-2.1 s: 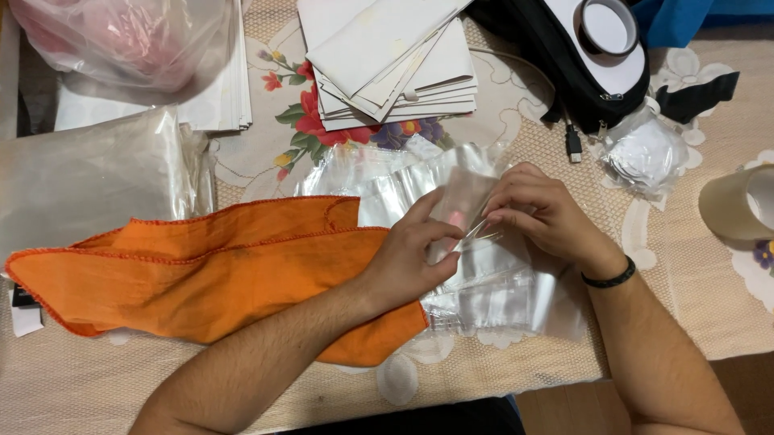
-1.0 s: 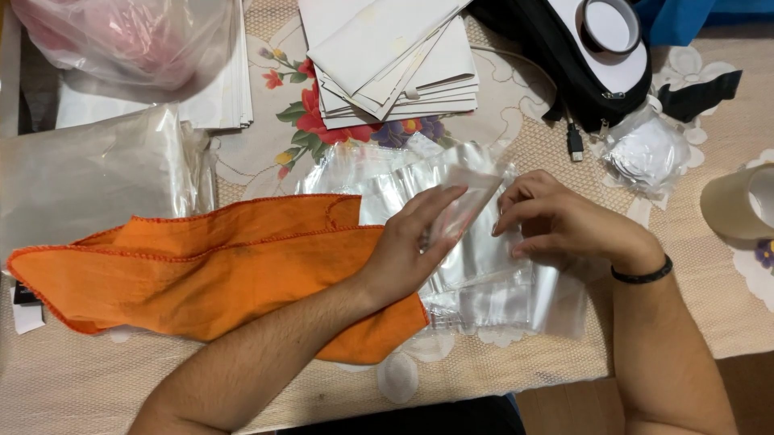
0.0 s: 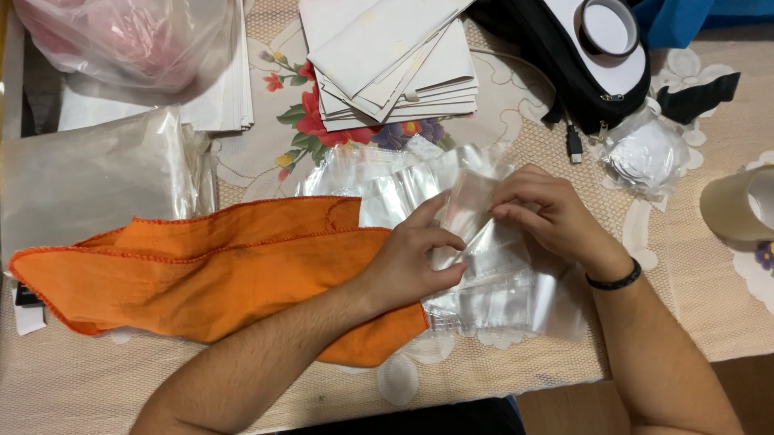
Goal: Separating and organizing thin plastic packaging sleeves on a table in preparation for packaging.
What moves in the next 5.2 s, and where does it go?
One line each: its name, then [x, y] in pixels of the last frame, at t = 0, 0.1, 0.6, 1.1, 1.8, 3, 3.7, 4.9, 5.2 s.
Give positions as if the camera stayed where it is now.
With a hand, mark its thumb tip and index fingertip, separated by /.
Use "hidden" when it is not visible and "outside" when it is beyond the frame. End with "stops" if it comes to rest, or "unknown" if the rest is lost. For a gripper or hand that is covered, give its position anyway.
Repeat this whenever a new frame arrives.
left hand: [466, 267]/[462, 249] [457, 256]/[460, 249] [458, 256]/[456, 247] [458, 240]/[451, 234] [457, 252]/[459, 244] [470, 255]/[467, 240] [457, 242]/[450, 239] [451, 241]/[471, 227] [453, 244]/[471, 233]
right hand: [491, 214]/[485, 210] [509, 204]/[489, 197] [492, 238]/[495, 219] [503, 242]/[506, 234] [493, 227]/[494, 221] [500, 227]/[505, 223] [507, 242]/[516, 236] [518, 266]/[495, 241] [503, 248]/[500, 245]

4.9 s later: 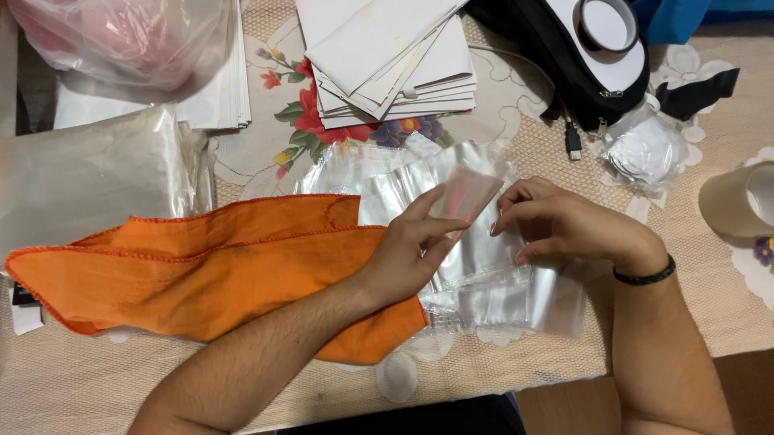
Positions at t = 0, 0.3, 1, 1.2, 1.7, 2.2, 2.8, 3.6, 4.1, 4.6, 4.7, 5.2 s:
left hand: [450, 240]/[470, 225] [452, 242]/[470, 231] [455, 248]/[453, 243] [457, 251]/[454, 245] [475, 268]/[466, 238] [455, 249]/[455, 244] [460, 242]/[449, 239] [460, 250]/[458, 241] [447, 233]/[455, 179] [459, 247]/[461, 243] [458, 250]/[457, 244] [450, 230]/[441, 195]
right hand: [517, 264]/[495, 239] [503, 246]/[499, 243] [512, 231]/[518, 195] [512, 257]/[497, 224] [498, 224]/[494, 217] [504, 247]/[492, 201] [503, 224]/[511, 218] [497, 220]/[513, 216] [507, 226]/[516, 222] [499, 216]/[505, 216] [497, 219]/[504, 217] [507, 227]/[509, 226]

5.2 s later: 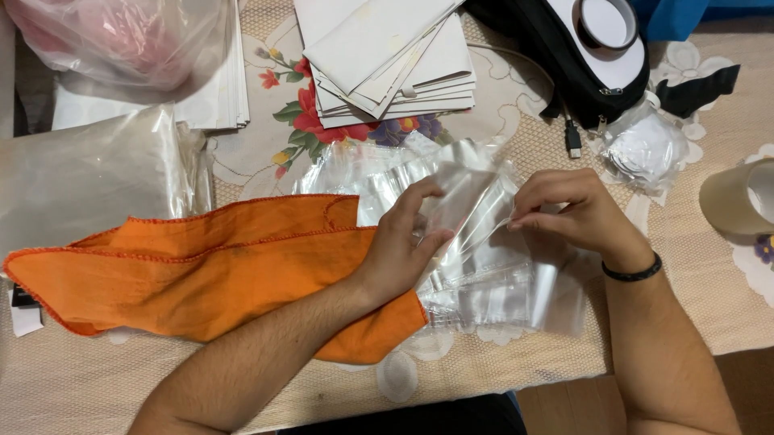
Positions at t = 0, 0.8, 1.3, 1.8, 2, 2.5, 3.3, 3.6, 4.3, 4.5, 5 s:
left hand: [449, 228]/[440, 193] [461, 251]/[447, 249] [449, 239]/[470, 223] [453, 245]/[455, 241] [450, 240]/[451, 236] [458, 247]/[468, 228] [457, 233]/[448, 240] [451, 225]/[451, 234] [437, 225]/[459, 206] [461, 244]/[460, 213] [453, 236]/[454, 230]
right hand: [506, 225]/[508, 224] [521, 263]/[497, 230] [507, 255]/[495, 236] [503, 203]/[497, 202] [513, 244]/[510, 222] [491, 220]/[489, 210] [510, 251]/[493, 235] [516, 252]/[493, 223] [516, 263]/[500, 224] [500, 250]/[496, 235] [520, 226]/[483, 192]

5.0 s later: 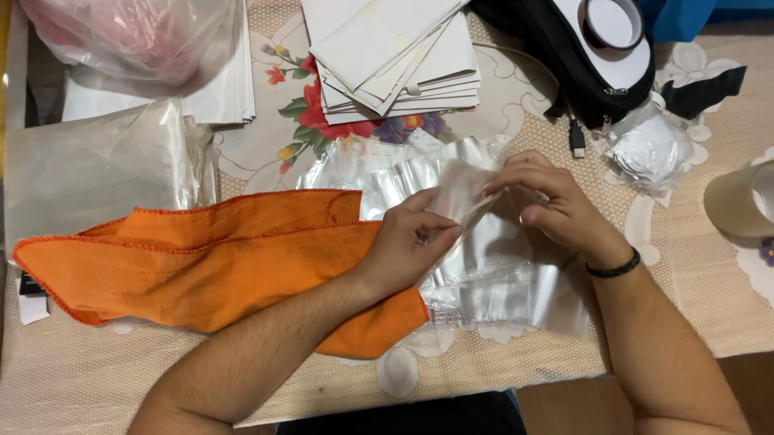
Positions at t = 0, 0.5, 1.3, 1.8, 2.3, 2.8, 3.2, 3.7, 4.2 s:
left hand: [454, 232]/[455, 227] [459, 234]/[455, 226] [453, 218]/[444, 222] [455, 228]/[443, 227] [459, 230]/[441, 230] [461, 232]/[441, 231] [457, 229]/[446, 206] [434, 226]/[461, 235] [461, 236]/[456, 234]
right hand: [521, 222]/[485, 189] [490, 207]/[497, 195] [508, 215]/[512, 206] [497, 214]/[494, 183] [486, 222]/[484, 213] [487, 210]/[488, 204] [487, 201]/[484, 197] [486, 197]/[487, 191] [509, 228]/[502, 206]

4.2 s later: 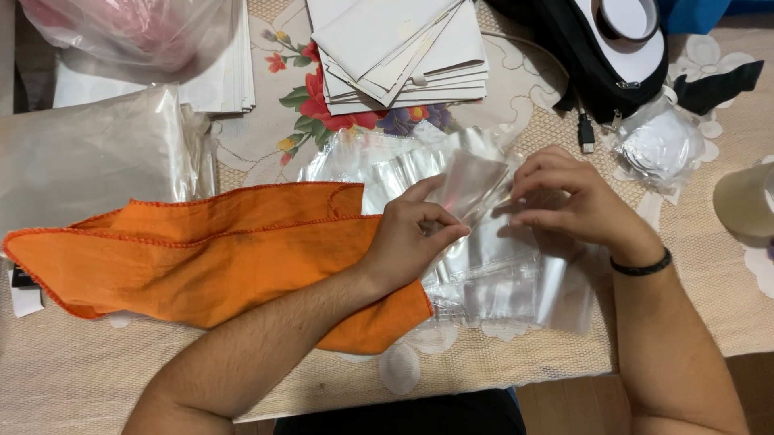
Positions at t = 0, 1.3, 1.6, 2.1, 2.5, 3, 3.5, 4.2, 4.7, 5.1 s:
left hand: [467, 232]/[461, 230] [461, 232]/[461, 228] [455, 222]/[454, 222] [436, 221]/[473, 183] [465, 247]/[468, 224] [448, 242]/[462, 221] [450, 214]/[449, 184] [485, 260]/[469, 228] [459, 241]/[468, 222] [460, 229]/[459, 224]
right hand: [516, 224]/[509, 202] [524, 186]/[516, 177] [519, 244]/[502, 218] [502, 210]/[502, 205] [505, 186]/[501, 193] [523, 187]/[518, 172] [513, 238]/[508, 233] [504, 199]/[503, 199] [511, 177]/[500, 191] [492, 205]/[496, 190]

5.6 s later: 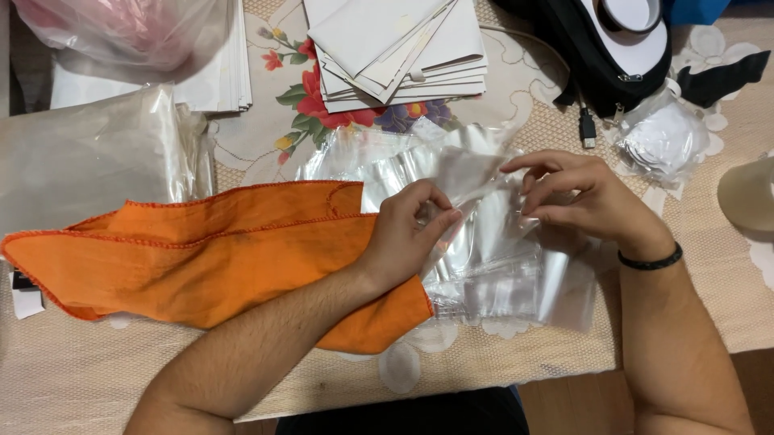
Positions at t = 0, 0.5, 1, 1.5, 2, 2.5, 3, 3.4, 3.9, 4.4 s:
left hand: [458, 213]/[446, 216] [481, 244]/[469, 213] [467, 236]/[458, 233] [460, 225]/[472, 214] [482, 251]/[469, 223] [459, 227]/[462, 222] [463, 232]/[455, 226] [457, 220]/[457, 156] [462, 223]/[465, 190] [471, 238]/[476, 218]
right hand: [525, 217]/[523, 216] [496, 182]/[500, 182] [513, 216]/[506, 197] [517, 241]/[505, 230] [499, 195]/[494, 194] [500, 206]/[503, 178] [502, 222]/[502, 179] [514, 223]/[510, 215] [520, 218]/[513, 195] [516, 212]/[506, 207]

